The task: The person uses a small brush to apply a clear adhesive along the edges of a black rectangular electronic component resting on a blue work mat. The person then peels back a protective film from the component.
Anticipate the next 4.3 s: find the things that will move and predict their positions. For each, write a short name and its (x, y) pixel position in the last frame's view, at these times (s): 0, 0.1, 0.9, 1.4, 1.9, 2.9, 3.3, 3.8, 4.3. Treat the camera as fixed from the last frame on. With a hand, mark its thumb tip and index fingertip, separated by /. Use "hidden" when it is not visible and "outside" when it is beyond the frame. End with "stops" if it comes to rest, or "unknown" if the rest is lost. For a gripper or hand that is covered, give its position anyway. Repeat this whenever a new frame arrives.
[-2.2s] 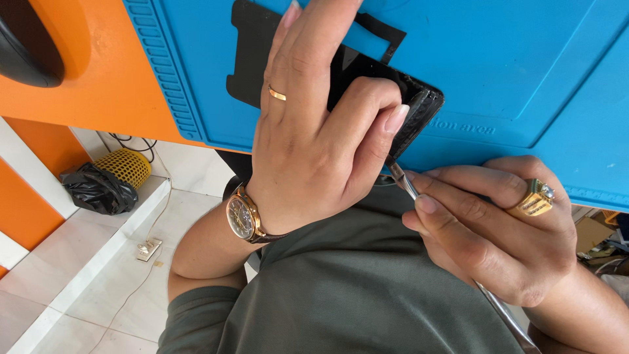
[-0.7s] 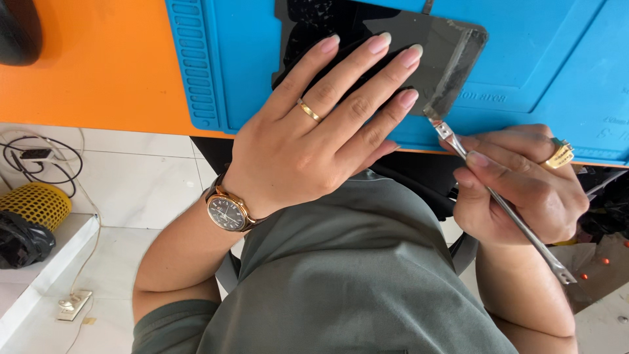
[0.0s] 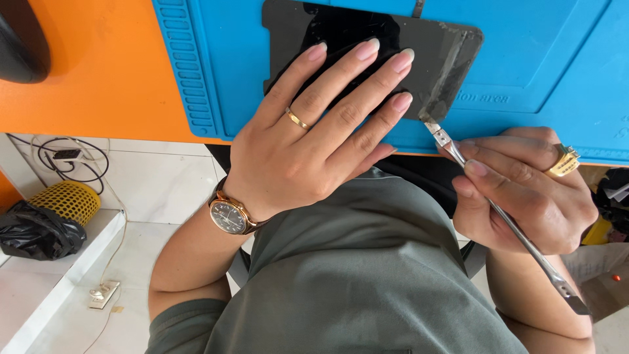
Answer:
metal scraper tool: (506, 218) (506, 217) (506, 219) (517, 213) (525, 203) (530, 194) (532, 182) stops
left hand: (399, 151)/(415, 92) (402, 149)/(417, 94) (401, 151)/(418, 93) (401, 143)/(416, 94) stops
right hand: (469, 178)/(473, 176) (467, 179)/(473, 175) (467, 183)/(468, 175) (473, 174)/(475, 163) (482, 168)/(488, 152) (476, 159)/(485, 144) (486, 152)/(497, 144) (483, 150)/(487, 144) (484, 149)/(488, 140)

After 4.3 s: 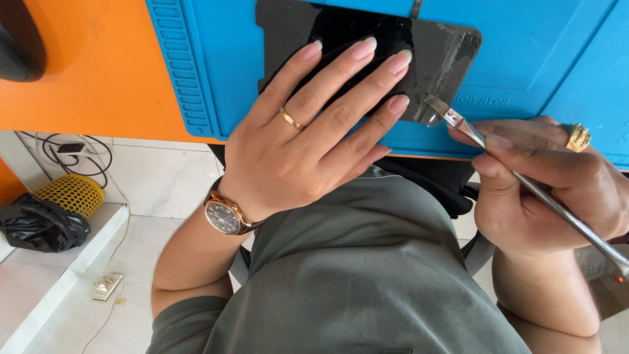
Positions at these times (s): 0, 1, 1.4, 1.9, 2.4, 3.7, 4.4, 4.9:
metal scraper tool: (532, 187) (538, 173) (541, 173) (542, 177) (546, 165) (552, 148) stops
left hand: (395, 142)/(410, 96) (398, 131)/(409, 92) (396, 135)/(408, 91) (395, 133)/(408, 92) (396, 130)/(407, 91) (395, 122)/(407, 87) (392, 128)/(406, 87) (391, 131)/(406, 87)
right hand: (483, 153)/(488, 144) (497, 141)/(502, 136) (498, 145)/(522, 138) (491, 149)/(515, 142) (501, 133)/(496, 130) (515, 128)/(517, 123) (511, 135)/(525, 124) (512, 133)/(525, 120)

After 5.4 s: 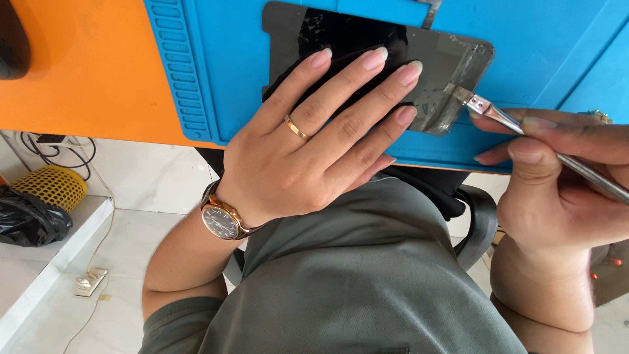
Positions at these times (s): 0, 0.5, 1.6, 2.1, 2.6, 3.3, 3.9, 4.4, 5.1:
metal scraper tool: (562, 158) (572, 155) (574, 156) (572, 157) (580, 145) (594, 161) (581, 173) (584, 178) (557, 175)
left hand: (404, 140)/(419, 101) (403, 139)/(420, 100) (405, 139)/(421, 103) (403, 143)/(421, 103) (405, 137)/(422, 102) (424, 162)/(418, 118) (466, 130)/(428, 120) (455, 122)/(425, 124) (442, 121)/(418, 123)
right hand: (535, 135)/(538, 130) (548, 129)/(550, 128) (544, 127)/(550, 118) (540, 134)/(549, 123) (554, 121)/(563, 118) (550, 144)/(566, 133) (519, 153)/(509, 143) (519, 155)/(512, 133) (503, 147)/(500, 144)

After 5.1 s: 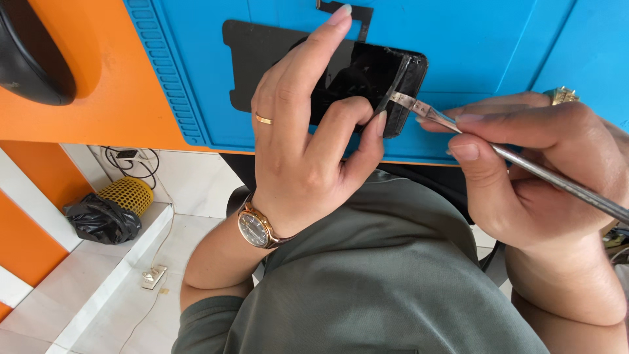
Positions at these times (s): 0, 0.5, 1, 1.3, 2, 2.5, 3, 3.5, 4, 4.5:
metal scraper tool: (517, 160) (518, 158) (514, 155) (516, 156) (517, 154) (515, 154) (480, 199) (390, 219) (383, 193) (376, 190)
black phone screen with flex cable: (322, 80) (322, 80) (322, 80) (322, 80) (322, 80) (322, 80) (317, 76) (295, 76) (282, 72) (290, 62)
clear protective film: (394, 85) (395, 86) (393, 88) (392, 88) (393, 86) (387, 89) (381, 87) (343, 80) (320, 74) (326, 68)
left hand: (380, 112)/(364, 116) (375, 112)/(365, 115) (371, 110)/(364, 121) (369, 109)/(362, 114) (367, 107)/(362, 115) (362, 105)/(358, 112) (354, 105)/(326, 56) (303, 81)/(330, 117) (287, 83)/(319, 108) (290, 76)/(320, 100)
right hand: (455, 134)/(462, 132) (459, 134)/(462, 126) (461, 136)/(463, 127) (462, 137)/(461, 123) (464, 132)/(472, 125) (466, 131)/(467, 124) (454, 196)/(460, 172) (395, 180)/(384, 145) (364, 177)/(391, 139) (361, 169)/(377, 138)

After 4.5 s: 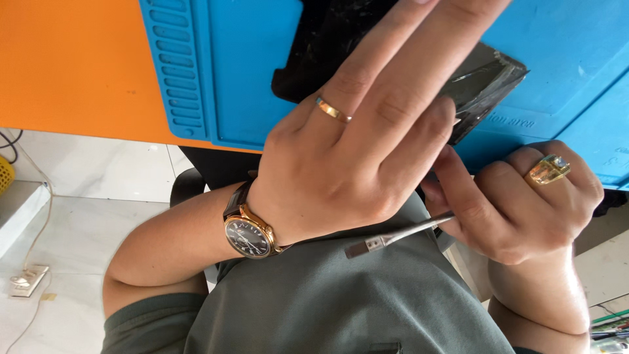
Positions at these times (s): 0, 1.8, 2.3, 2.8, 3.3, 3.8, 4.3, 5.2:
metal scraper tool: (447, 216) hidden hidden (559, 197) (496, 196) stops
black phone screen with flex cable: (398, 61) (415, 77) stops
clear protective film: (486, 90) (473, 104) (467, 102) (482, 99) (501, 96) (482, 86) (473, 85) (456, 81)
left hand: (439, 93)/(435, 120) (441, 113)/(435, 119) (433, 109)/(428, 118) (442, 114)/(440, 113) (470, 110)/(455, 101) (456, 90)/(430, 95) (451, 93)/(418, 121) (434, 95)/(409, 120)

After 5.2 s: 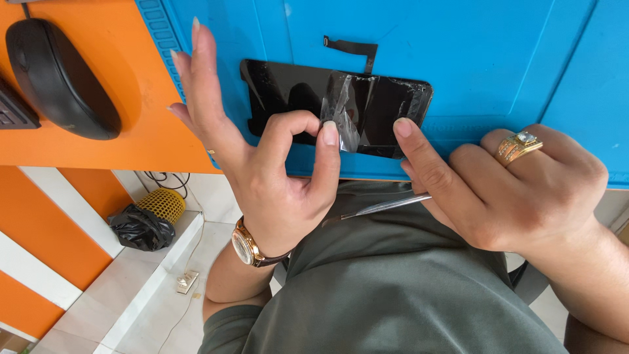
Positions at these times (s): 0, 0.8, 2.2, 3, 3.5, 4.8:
metal scraper tool: (425, 198) (423, 177) (412, 197) (419, 193) stops
clear protective film: (348, 110) (351, 119) (350, 116) (339, 111) (323, 108) (277, 102)
left hand: (323, 124)/(322, 143) (320, 129)/(310, 144) (323, 127)/(316, 139) (305, 121)/(309, 136) (288, 121)/(291, 134) (223, 108)/(222, 117)
right hand: (405, 159)/(400, 130) (389, 172)/(401, 97) (379, 198)/(390, 133) (390, 174)/(388, 120) (391, 174)/(390, 118) (402, 177)/(402, 117)

